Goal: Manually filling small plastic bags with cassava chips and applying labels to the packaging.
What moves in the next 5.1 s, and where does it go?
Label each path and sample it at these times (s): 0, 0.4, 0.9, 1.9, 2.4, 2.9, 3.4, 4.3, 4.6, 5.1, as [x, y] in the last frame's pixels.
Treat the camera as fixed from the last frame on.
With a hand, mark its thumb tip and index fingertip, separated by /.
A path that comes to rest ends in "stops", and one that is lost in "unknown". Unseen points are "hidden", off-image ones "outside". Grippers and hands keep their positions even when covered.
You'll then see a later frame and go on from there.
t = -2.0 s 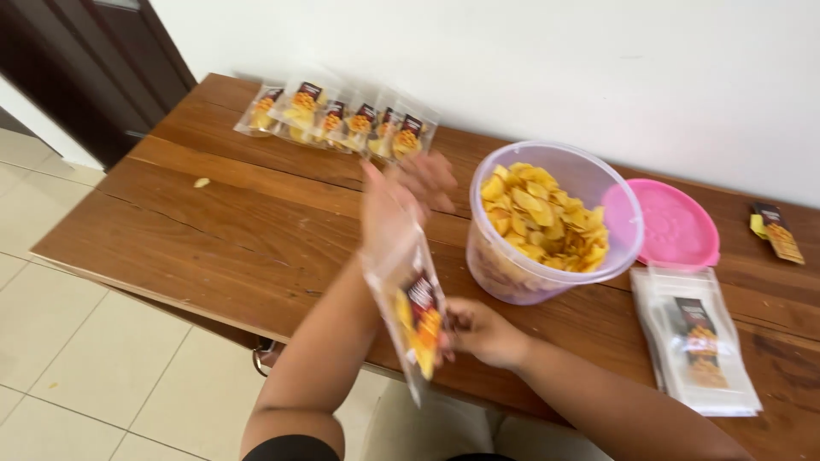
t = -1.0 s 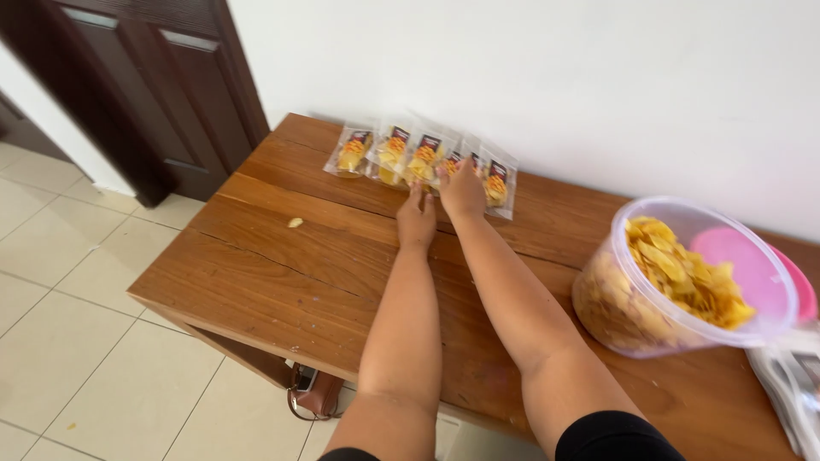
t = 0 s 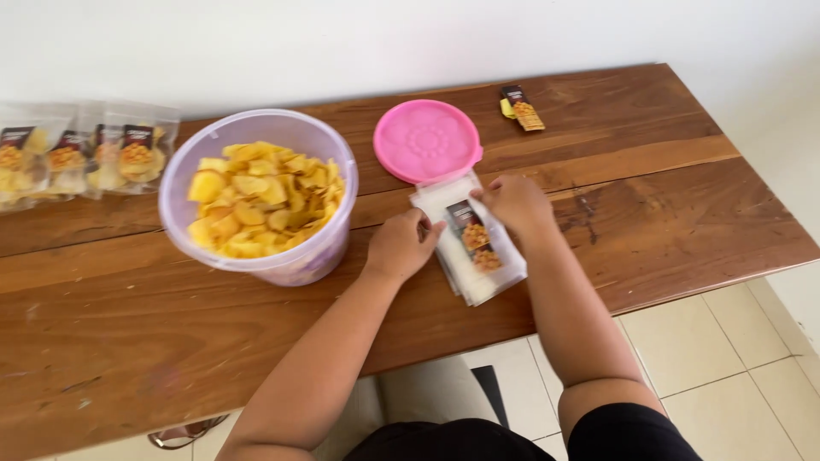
clear unlabeled zip bag: [470, 236] [470, 236] [483, 229] [394, 286] [365, 270] [367, 281] [355, 317] [376, 299] [377, 302] [382, 307]
left hand: [441, 229]/[428, 231] [449, 230]/[439, 224] [455, 254]/[446, 247] [382, 261]/[393, 311] [392, 276]/[417, 283] [410, 290]/[401, 300] [397, 288]/[392, 304] [399, 285]/[397, 304] [392, 277]/[385, 296] [394, 284]/[383, 259]
right hand: [473, 196]/[490, 194] [475, 212]/[495, 204] [484, 203]/[493, 207] [394, 304]/[414, 302] [397, 298]/[416, 282] [402, 309]/[421, 294] [403, 296]/[408, 293] [409, 291]/[414, 291] [403, 285]/[413, 284] [436, 265]/[435, 269]

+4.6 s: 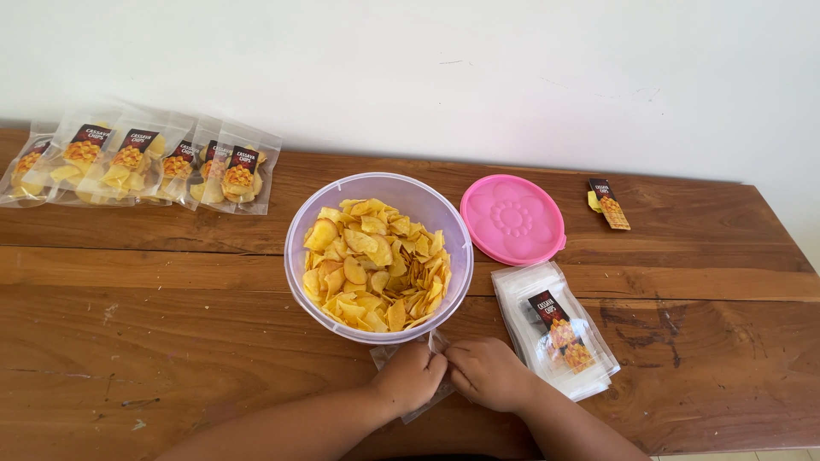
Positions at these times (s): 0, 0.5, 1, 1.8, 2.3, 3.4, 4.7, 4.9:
clear unlabeled zip bag: [414, 376] [431, 397] [406, 413] [409, 409] [416, 415] [465, 375] [403, 394] [400, 393]
left hand: [438, 357]/[427, 375] [465, 390]/[457, 358] [458, 384]/[477, 362] [457, 364]/[477, 356] [466, 397]/[491, 360] [431, 417]/[447, 382] [374, 376]/[463, 387] [370, 376]/[464, 384]
right hand: [448, 369]/[458, 369] [492, 361]/[490, 365] [472, 359]/[489, 359] [450, 403]/[454, 376] [463, 406]/[459, 401] [507, 389]/[505, 384] [404, 317]/[395, 253] [405, 315]/[402, 262]

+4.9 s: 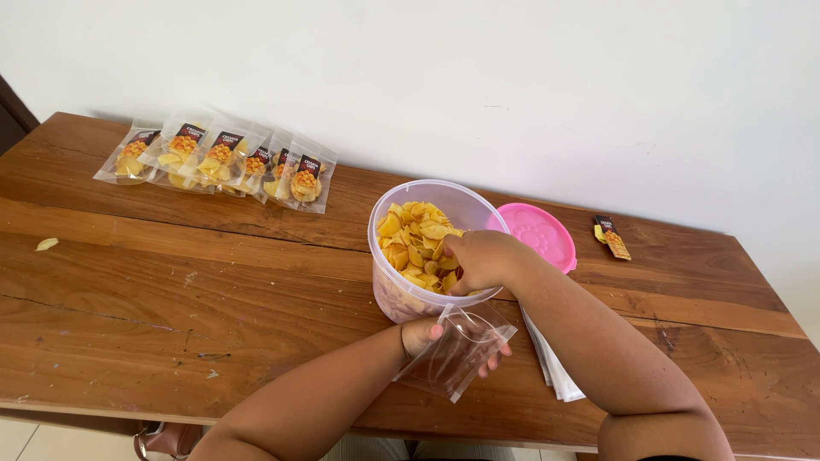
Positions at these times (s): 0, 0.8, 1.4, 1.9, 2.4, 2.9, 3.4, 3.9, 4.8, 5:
left hand: [437, 331]/[505, 353] [442, 337]/[508, 360] [437, 336]/[510, 359] [439, 335]/[513, 359] [436, 335]/[513, 360] [422, 330]/[511, 367] stops
right hand: [453, 297]/[449, 256] [480, 308]/[472, 271] [481, 306]/[472, 259] [471, 299]/[497, 277] [484, 308]/[483, 273] [463, 263]/[460, 252] [448, 273]/[451, 262] [465, 306]/[458, 270] [468, 246]/[464, 246] [468, 241]/[463, 243]

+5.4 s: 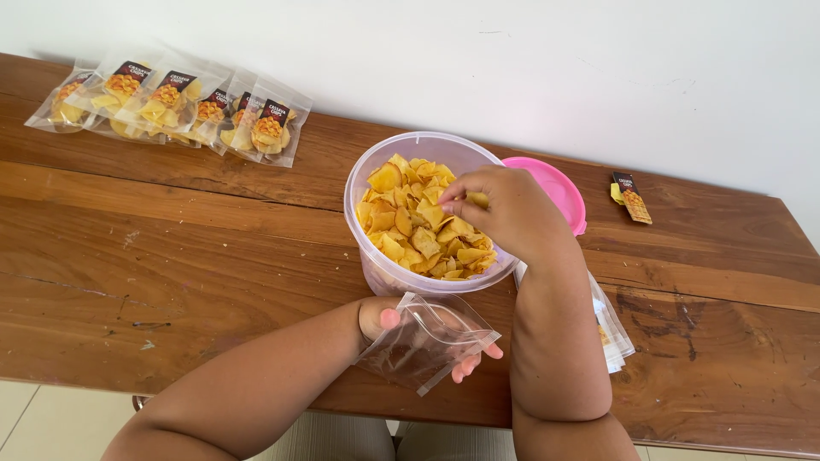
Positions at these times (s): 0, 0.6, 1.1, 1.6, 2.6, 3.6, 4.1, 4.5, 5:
handful of cassava chips: [469, 209] [489, 260] [474, 287] [471, 274] [467, 222] [469, 264] [459, 277] [461, 287] [462, 287]
left hand: [387, 314]/[497, 354] [398, 338]/[500, 339] [399, 342]/[495, 319] [398, 330]/[498, 316] [388, 319]/[502, 337] [393, 338]/[497, 312] [397, 342]/[501, 329] stops
right hand: [445, 205]/[442, 206] [466, 253]/[463, 251] [459, 288]/[449, 289] [443, 288]/[435, 281] [457, 238]/[449, 216] [454, 284]/[441, 257] [454, 291]/[437, 269] [459, 300]/[452, 293] [455, 309]/[456, 294]

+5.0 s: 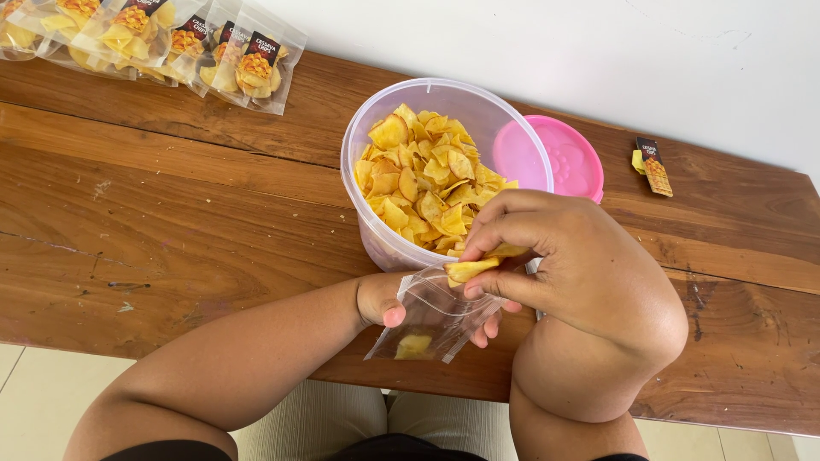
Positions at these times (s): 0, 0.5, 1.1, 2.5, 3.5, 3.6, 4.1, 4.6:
handful of cassava chips: [474, 266] [472, 263] [472, 274] [407, 342] [412, 336] stops
handful of cassava chips: hidden hidden hidden [477, 165] [483, 260] [485, 258] [477, 264] [470, 281]
left hand: [395, 319]/[512, 306] [397, 317]/[513, 305] [396, 315]/[509, 302] [383, 319]/[510, 315] [401, 314]/[509, 306] [399, 313]/[509, 307] [399, 317]/[507, 304] [397, 316]/[491, 317]
right hand: [464, 290]/[466, 274] [474, 273]/[460, 254] [511, 261]/[453, 266] [481, 183]/[469, 147] [489, 274]/[472, 237] [495, 272]/[476, 237] [492, 272]/[472, 242] [488, 282]/[469, 250]

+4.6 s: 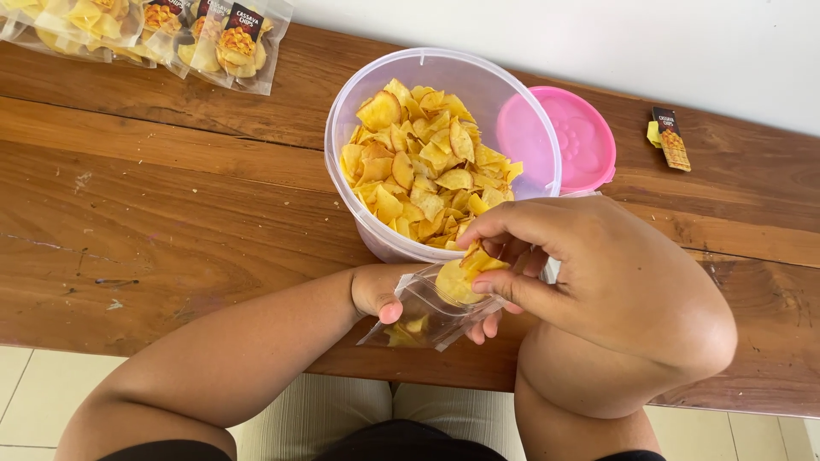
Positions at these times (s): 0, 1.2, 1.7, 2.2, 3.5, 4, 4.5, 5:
handful of cassava chips: [466, 275] [414, 337] [408, 335] [410, 333] [413, 334] [413, 334] [416, 327] [414, 326]
handful of cassava chips: hidden hidden hidden hidden [435, 215] [470, 175] [486, 262] [482, 267]
left hand: [388, 315]/[491, 310] [392, 334]/[498, 325] [389, 341]/[497, 325] [388, 341]/[499, 322] [389, 336]/[503, 318] [391, 326]/[508, 323] [396, 326]/[506, 299] [397, 324]/[496, 309]
right hand: [486, 277]/[465, 241] [468, 182]/[480, 159] [468, 242]/[474, 221] [469, 235]/[472, 228] [425, 240]/[418, 215] [458, 190]/[449, 162] [490, 283]/[465, 243] [489, 278]/[473, 260]

